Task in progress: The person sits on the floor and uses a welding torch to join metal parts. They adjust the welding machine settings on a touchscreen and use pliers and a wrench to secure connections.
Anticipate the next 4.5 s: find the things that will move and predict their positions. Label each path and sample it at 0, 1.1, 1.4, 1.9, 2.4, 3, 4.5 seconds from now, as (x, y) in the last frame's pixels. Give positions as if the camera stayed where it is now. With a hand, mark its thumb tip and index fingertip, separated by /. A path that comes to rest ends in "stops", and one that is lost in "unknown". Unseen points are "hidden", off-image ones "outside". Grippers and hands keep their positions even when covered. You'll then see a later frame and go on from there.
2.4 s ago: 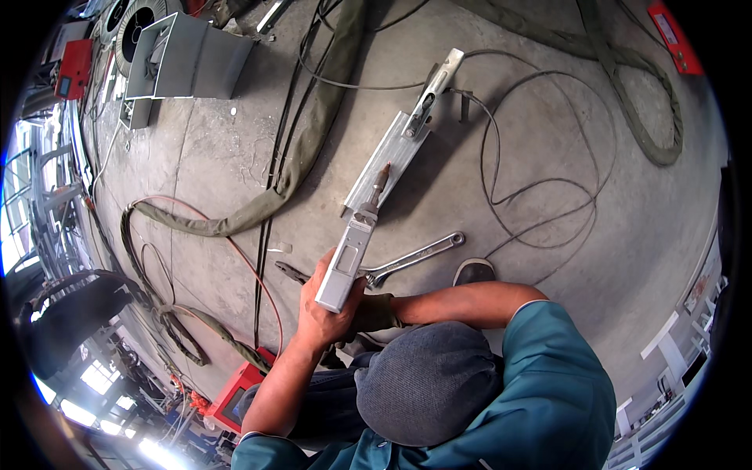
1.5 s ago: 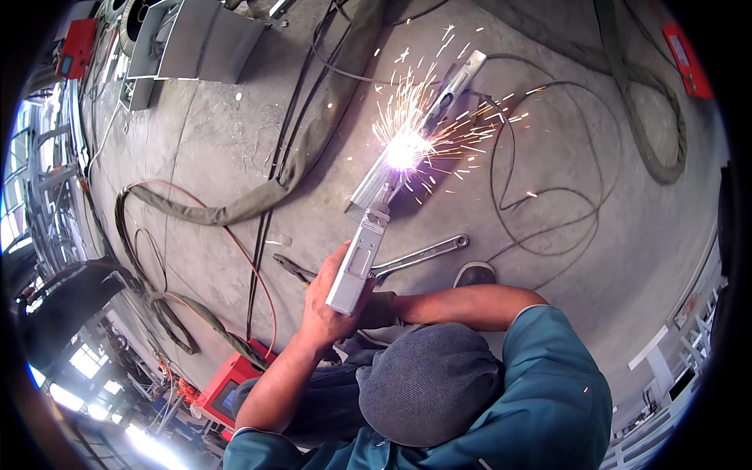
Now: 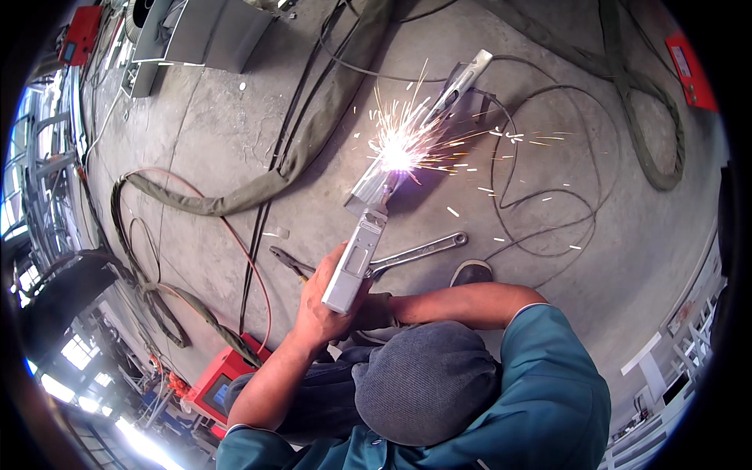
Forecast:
silver handheld welding torch: (358, 251) (355, 257) (357, 258) (357, 257) (354, 269) (357, 264) (343, 260)
left hand: (365, 285)/(350, 248) (361, 295)/(345, 258) (363, 293)/(348, 256) (365, 293)/(347, 254) (364, 305)/(341, 263) (365, 297)/(347, 260) (354, 291)/(340, 259)

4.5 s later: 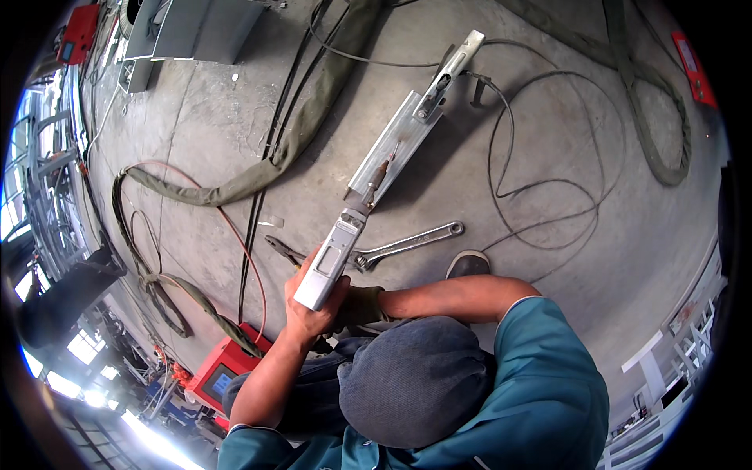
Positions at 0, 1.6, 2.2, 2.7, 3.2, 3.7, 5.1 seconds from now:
silver handheld welding torch: (337, 249) (124, 279) hidden hidden hidden hidden hidden
olive work glove: (360, 305) (477, 238) hidden hidden hidden hidden hidden
left hand: (345, 282)/(331, 249) (178, 338)/(100, 270) unknown
right hand: (327, 307)/(312, 301) (341, 210)/(314, 136) unknown

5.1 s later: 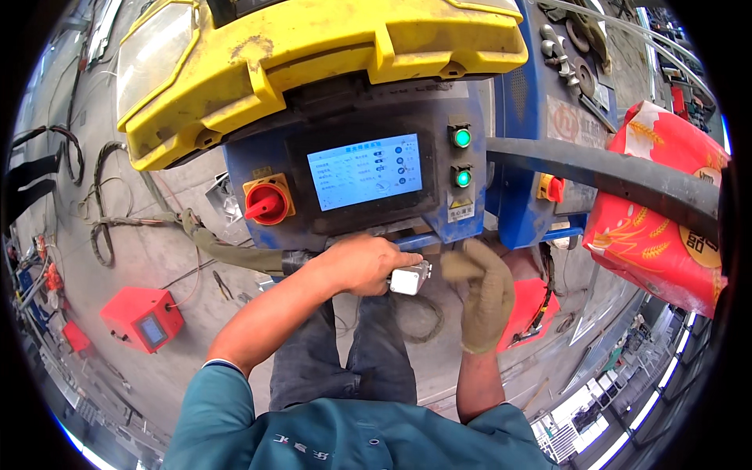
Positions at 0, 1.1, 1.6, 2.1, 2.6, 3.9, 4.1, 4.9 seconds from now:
silver handheld welding torch: (410, 277) (462, 433) (478, 463) outside outside (399, 446) (400, 463) (394, 466)
olive work glove: (484, 294) (380, 317) (372, 365) (356, 443) (341, 431) (276, 386) (285, 400) (292, 360)
left hand: (383, 279)/(419, 259) (414, 438)/(468, 421) outside (240, 407)/(251, 367) (251, 440)/(249, 406) (165, 361)/(183, 360) (192, 402)/(189, 357) (207, 308)/(235, 298)
right hand: (492, 269)/(461, 259) (370, 308)/(350, 289) (341, 441)/(284, 413) outside/(273, 423) (312, 446)/(245, 408) (240, 398)/(213, 371) (230, 420)/(205, 386) (200, 417)/(178, 352)

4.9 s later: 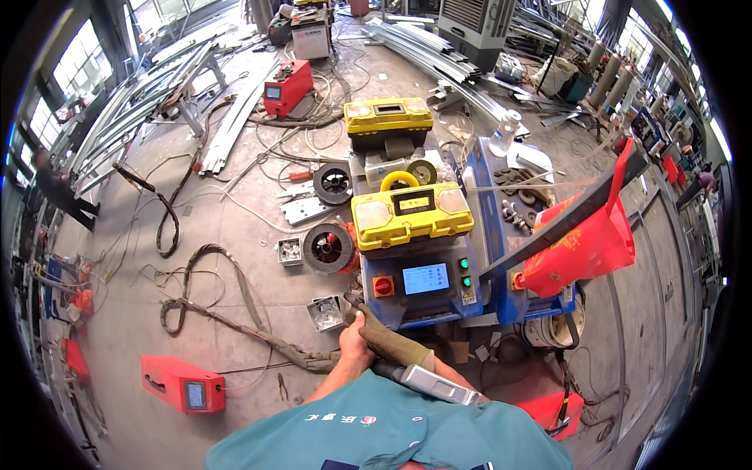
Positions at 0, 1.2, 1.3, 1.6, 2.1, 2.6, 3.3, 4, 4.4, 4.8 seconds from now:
silver handheld welding torch: (444, 387) (436, 378) (426, 371) (363, 332) (394, 364) (424, 347) (429, 353) stops
olive work glove: (391, 341) (427, 341) (430, 331) (491, 244) (534, 193) (525, 207) stops
left hand: (357, 311)/(368, 314) (387, 383)/(399, 358) (381, 375)/(389, 354) (351, 358)/(352, 337) (368, 367)/(367, 357) (389, 350)/(392, 336) (392, 350)/(392, 343) stops
right hand: (362, 324)/(352, 309) (459, 337)/(431, 330) (459, 324)/(444, 317) (496, 245)/(495, 242) (536, 207)/(541, 205) (509, 216)/(514, 212) (439, 298)/(445, 283) (433, 300)/(439, 287) (423, 298)/(429, 283) (424, 305)/(432, 293)

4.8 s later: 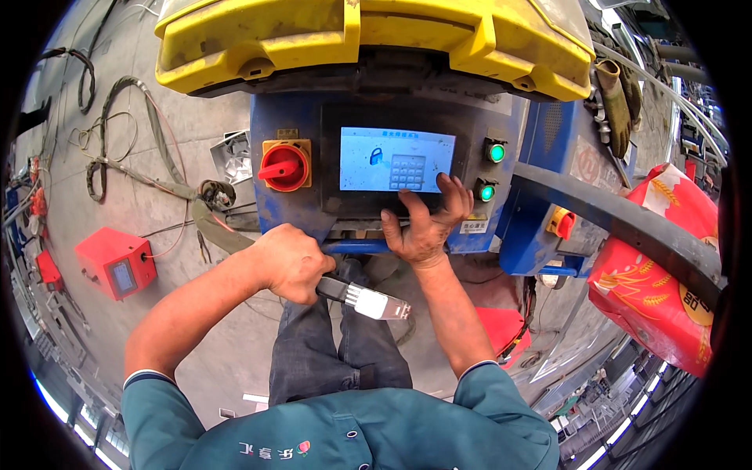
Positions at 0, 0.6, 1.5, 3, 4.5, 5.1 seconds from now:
right hand: (382, 211)/(404, 189) (382, 207)/(402, 186) (377, 208)/(401, 183) (398, 212)/(430, 197) (404, 209)/(436, 194) (403, 209)/(436, 193)

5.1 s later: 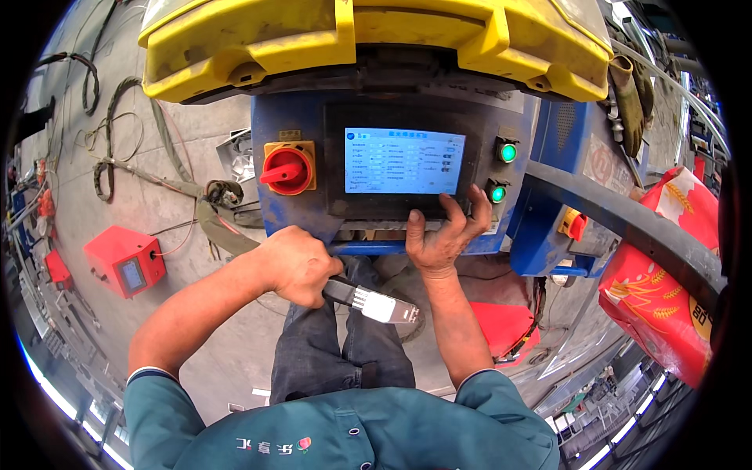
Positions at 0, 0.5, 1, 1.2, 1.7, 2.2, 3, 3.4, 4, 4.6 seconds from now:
right hand: (412, 210)/(446, 194) (406, 205)/(437, 185) (388, 180)/(416, 159) (391, 188)/(423, 166) (411, 206)/(441, 190) (404, 201)/(429, 182) (409, 201)/(442, 183) (404, 201)/(428, 184) (412, 203)/(440, 189) (425, 206)/(460, 197)

